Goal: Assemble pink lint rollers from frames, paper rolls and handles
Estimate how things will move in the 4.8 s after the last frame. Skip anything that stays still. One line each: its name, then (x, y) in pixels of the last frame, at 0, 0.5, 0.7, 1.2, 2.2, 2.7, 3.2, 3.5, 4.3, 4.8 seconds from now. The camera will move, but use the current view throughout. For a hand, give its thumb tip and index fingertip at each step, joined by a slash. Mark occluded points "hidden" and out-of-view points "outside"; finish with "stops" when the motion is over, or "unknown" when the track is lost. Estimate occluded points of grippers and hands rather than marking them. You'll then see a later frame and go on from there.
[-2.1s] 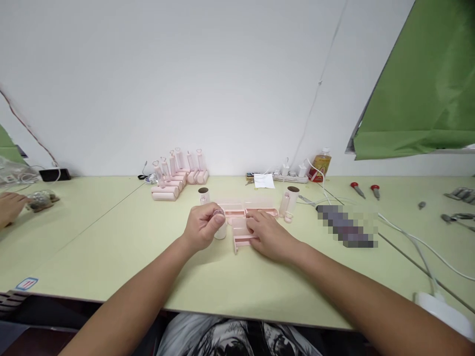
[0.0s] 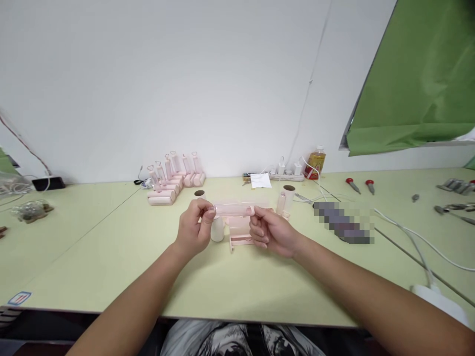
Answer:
translucent pink handle tube: (232, 211) (233, 212) (234, 226) (237, 235) (234, 223) (239, 236) (279, 275) (281, 252) (270, 224) (273, 223)
small pink handle plug with loop: (252, 211) (252, 213) (245, 226) (249, 232) (270, 222) (268, 221) hidden hidden hidden (265, 221)
left hand: (211, 211)/(210, 211) (217, 212)/(219, 208) (235, 229)/(234, 220) (245, 241)/(234, 239) (230, 234)/(236, 220) (233, 242)/(241, 230) (257, 267)/(273, 271) (255, 260)/(270, 261) (212, 208)/(216, 205) (223, 217)/(216, 203)
right hand: (253, 205)/(256, 221) (253, 208)/(261, 227) (246, 218)/(254, 240) (247, 230)/(260, 249) (275, 229)/(286, 227) (267, 223)/(279, 224) (258, 239)/(234, 232) (265, 229)/(243, 210) (270, 217)/(271, 213) (267, 212)/(265, 197)

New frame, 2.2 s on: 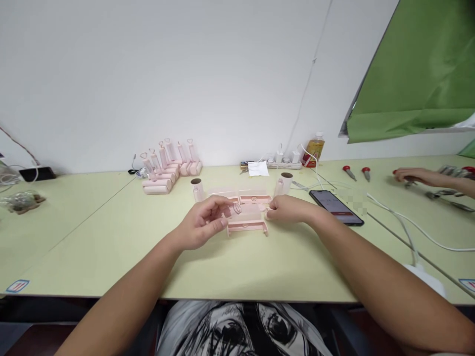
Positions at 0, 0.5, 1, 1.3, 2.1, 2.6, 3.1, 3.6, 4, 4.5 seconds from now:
translucent pink handle tube: (231, 210) (236, 222) (277, 259) (281, 237) (267, 211) (271, 208) stops
white paper roll: (214, 218) (214, 218) (214, 218) (214, 218) (214, 218) (215, 215) (219, 211) (225, 207) stops
left hand: (226, 221)/(233, 208) (230, 229)/(238, 218) (254, 252)/(270, 255) (251, 245)/(267, 246) (208, 196)/(213, 193) (220, 205)/(213, 192) unknown
right hand: (272, 217)/(282, 214) (264, 210)/(276, 212) (255, 225)/(231, 219) (262, 215)/(240, 197) (267, 205)/(268, 201) (264, 199)/(263, 185) (273, 184)/(271, 180) (240, 218)/(228, 205) (241, 221)/(229, 208) (245, 216)/(233, 202)

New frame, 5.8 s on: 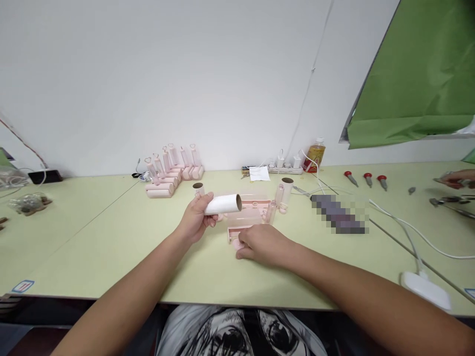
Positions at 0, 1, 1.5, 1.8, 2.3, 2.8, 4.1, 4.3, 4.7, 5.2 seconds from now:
white paper roll: (222, 205) (261, 232) (256, 235) (246, 225) (212, 204) (224, 209) (290, 192) (284, 209) stops
round pink end cap: hidden (219, 217) (233, 220) (237, 225) (244, 234) (252, 243) stops
left hand: (214, 192)/(214, 200) (223, 202)/(223, 208) (239, 220)/(241, 211) (249, 241)/(242, 207) (217, 204)/(201, 185) (230, 216)/(217, 187) (250, 263)/(252, 250) (238, 246)/(247, 236) (236, 247)/(244, 236) (244, 243)/(249, 230)
right hand: (238, 254)/(244, 248) (262, 232)/(252, 221) (250, 229)/(242, 226) (248, 226)/(240, 222) (244, 235)/(254, 250) (248, 222)/(241, 212) (289, 185)/(287, 174) (285, 199)/(280, 193) (280, 201)/(279, 195) (270, 207)/(267, 208)

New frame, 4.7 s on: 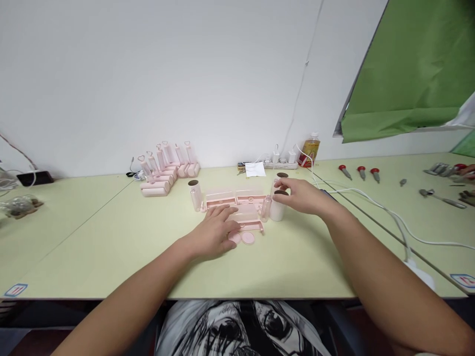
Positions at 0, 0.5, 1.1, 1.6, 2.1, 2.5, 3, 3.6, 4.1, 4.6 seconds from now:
left hand: (233, 243)/(241, 231) (240, 238)/(245, 225) (197, 194)/(189, 178) (198, 194)/(188, 179) (194, 187)/(184, 180) (192, 187)/(183, 181) (192, 187)/(183, 181) (191, 188)/(185, 183) (191, 189)/(190, 186) (192, 189)/(193, 186)
right hand: (275, 195)/(274, 190) (265, 201)/(263, 203) (251, 222)/(248, 228) (299, 169)/(295, 170) (291, 173)/(289, 173) (277, 183)/(274, 179) (275, 188)/(268, 185) (284, 182)/(277, 181) (280, 182)/(276, 181) (275, 191)/(269, 187)

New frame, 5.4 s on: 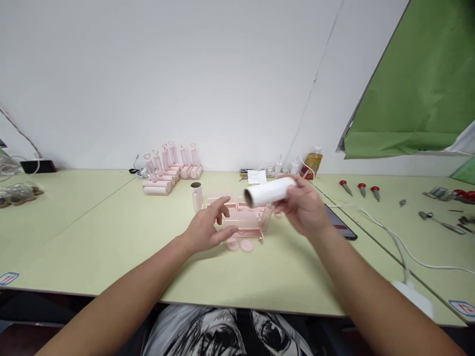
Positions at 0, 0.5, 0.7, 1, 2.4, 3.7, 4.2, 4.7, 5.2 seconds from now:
white paper roll: (269, 192) (213, 204) (208, 203) (209, 206) (215, 213) (227, 227) stops
round pink end cap: (246, 245) (244, 248) (245, 248) (243, 247) (246, 257) (241, 226) (239, 220) stops
left hand: (233, 228)/(230, 200) (209, 197)/(208, 203) (203, 192)/(205, 202) (208, 195)/(207, 203) (217, 204)/(213, 208) (237, 240)/(241, 221) (235, 234)/(239, 215) (236, 238)/(241, 219) (236, 238)/(240, 218)
right hand: (287, 189)/(283, 180) (243, 233)/(245, 240) (247, 250)/(252, 256) (252, 251)/(251, 257) (250, 261)/(245, 259) (248, 227)/(231, 218) (242, 228)/(231, 212) (241, 230)/(235, 213) (240, 231)/(234, 215)

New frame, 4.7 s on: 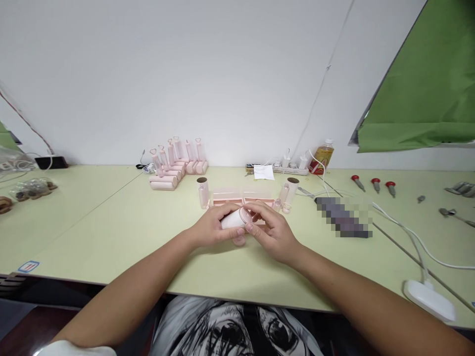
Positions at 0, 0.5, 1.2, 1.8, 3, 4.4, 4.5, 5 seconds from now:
white paper roll: (233, 220) (233, 220) (231, 214) (219, 212) (221, 198) (236, 208) (234, 210) (231, 211)
round pink end cap: (246, 216) (245, 216) (241, 208) (219, 192) (203, 193) hidden hidden hidden
round pink end cap: (239, 240) (239, 240) (239, 240) (241, 240) (246, 229) (250, 197) (245, 199) (240, 198)
left hand: (244, 233)/(248, 214) (243, 232)/(247, 212) (239, 223)/(241, 207) (224, 200)/(221, 190) (218, 188)/(211, 188) (240, 221)/(242, 207) (241, 224)/(243, 206) (238, 225)/(236, 194)
right hand: (248, 225)/(242, 208) (247, 225)/(242, 210) (252, 225)/(264, 188) (244, 245)/(242, 246) (248, 234)/(257, 236) (256, 220)/(265, 185) (250, 228)/(249, 194) (253, 221)/(244, 199)

